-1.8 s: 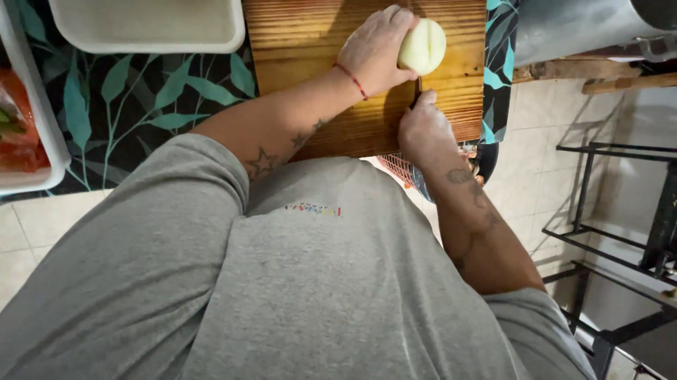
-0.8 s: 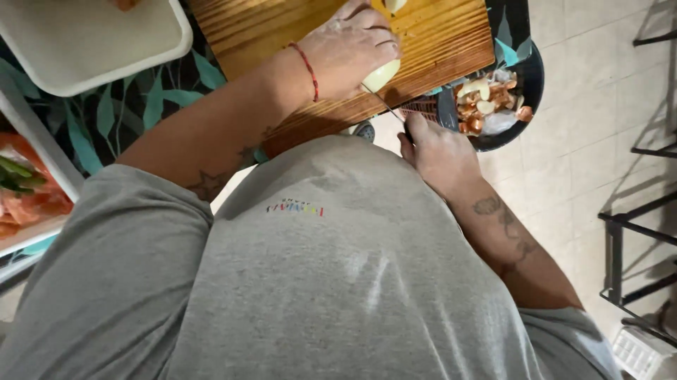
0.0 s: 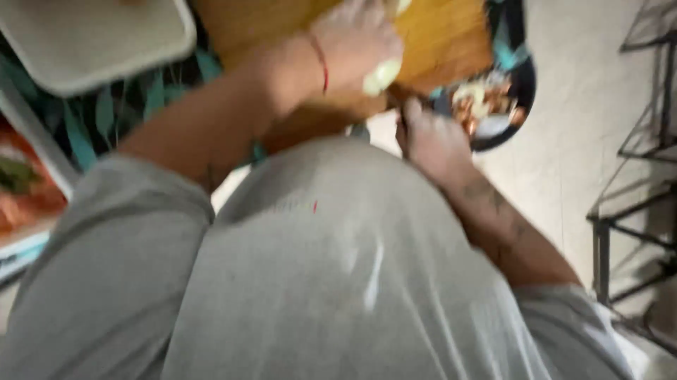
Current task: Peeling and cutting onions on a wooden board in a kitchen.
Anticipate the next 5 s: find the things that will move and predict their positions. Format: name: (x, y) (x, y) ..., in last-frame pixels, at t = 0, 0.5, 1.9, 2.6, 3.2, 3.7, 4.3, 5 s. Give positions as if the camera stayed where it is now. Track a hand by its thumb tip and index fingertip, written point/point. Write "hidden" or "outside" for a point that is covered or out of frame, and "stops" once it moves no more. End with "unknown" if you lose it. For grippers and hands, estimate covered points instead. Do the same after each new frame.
black-handled kitchen knife: (392, 93) (394, 97) (396, 77) (393, 75) (425, 88) (401, 61) (399, 87) (385, 83)
peeled onion half: (382, 75) (374, 79) (365, 77) (363, 78) (363, 69) (385, 57) (383, 52) (379, 45)
left hand: (379, 75)/(385, 62) (378, 82)/(377, 67) (348, 90)/(388, 45) (344, 99)/(391, 46) (353, 100)/(373, 59) (385, 88)/(373, 38) (379, 83)/(367, 34) (375, 78)/(363, 34)
right hand: (403, 121)/(416, 111) (401, 119)/(414, 108) (402, 109)/(420, 102) (402, 112)/(420, 102) (440, 140)/(456, 128) (407, 120)/(427, 112) (393, 116)/(415, 107) (386, 114)/(407, 103)

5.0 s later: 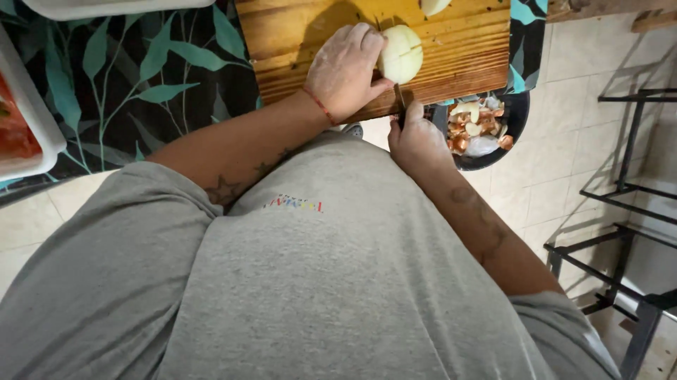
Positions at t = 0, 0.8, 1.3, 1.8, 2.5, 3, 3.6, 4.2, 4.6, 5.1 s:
black-handled kitchen knife: (398, 91) (449, 101) (459, 153) (472, 161) (427, 131) (394, 119) (405, 117) (409, 108) (403, 125) (406, 112)
peeled onion half: (400, 54) (381, 78) hidden hidden hidden hidden hidden hidden hidden hidden
peeled onion half: (435, 5) (435, 5) (435, 5) (435, 5) (383, 92) (402, 103) (408, 107) (404, 103) (392, 115) (393, 114)
left hand: (392, 86)/(385, 42) (388, 105)/(376, 50) unknown
right hand: (396, 122)/(417, 112) (433, 154)/(446, 155) (449, 198)/(464, 193) (460, 208)/(470, 200) (443, 187)/(458, 179) (411, 158)/(425, 145) (413, 149)/(426, 141) stops

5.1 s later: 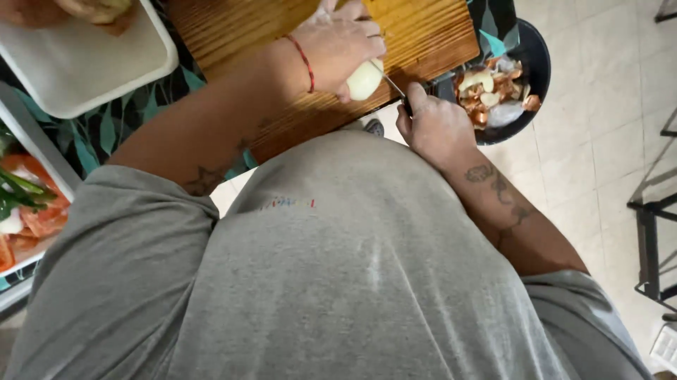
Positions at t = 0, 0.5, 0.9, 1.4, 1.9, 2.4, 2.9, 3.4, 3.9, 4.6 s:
black-handled kitchen knife: (388, 80) (391, 91) (391, 93) (388, 86) (388, 88) (416, 79) (386, 53) (388, 47) (389, 78) (385, 69)
peeled onion half: (365, 79) (363, 82) (364, 86) (358, 87) (359, 90) (370, 64) (366, 37) (352, 38) (353, 30) (349, 14)
left hand: (345, 99)/(375, 62) (340, 103)/(372, 64) (336, 108)/(366, 67) (335, 110)/(366, 65) (335, 112)/(370, 77) (370, 98)/(363, 46) (376, 80)/(359, 39) (375, 77)/(357, 37) (373, 72)/(358, 30) (374, 64)/(350, 26)
right hand: (401, 112)/(416, 104) (402, 119)/(414, 106) (401, 120)/(411, 104) (400, 115)/(416, 107) (399, 116)/(412, 103) (428, 132)/(446, 120) (398, 113)/(414, 97) (392, 106)/(411, 94) (386, 103)/(403, 91) (384, 98)/(401, 83)

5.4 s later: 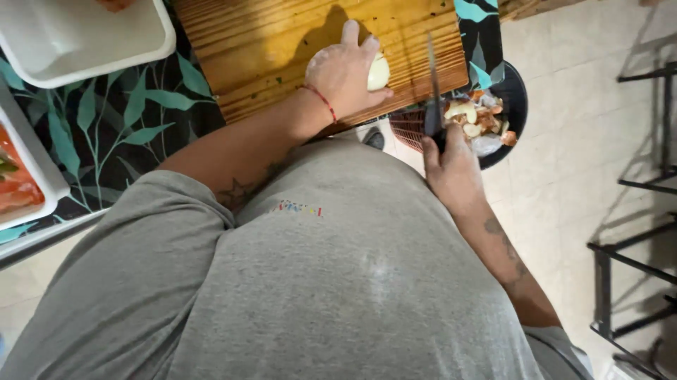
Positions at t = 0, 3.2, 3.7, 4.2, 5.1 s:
black-handled kitchen knife: (435, 80) (453, 101) (445, 126) (467, 136) (532, 227)
right hand: (428, 141)/(444, 136) (435, 158)/(452, 151) (420, 175)/(437, 172) (439, 183)/(453, 175) (467, 282)/(570, 249)

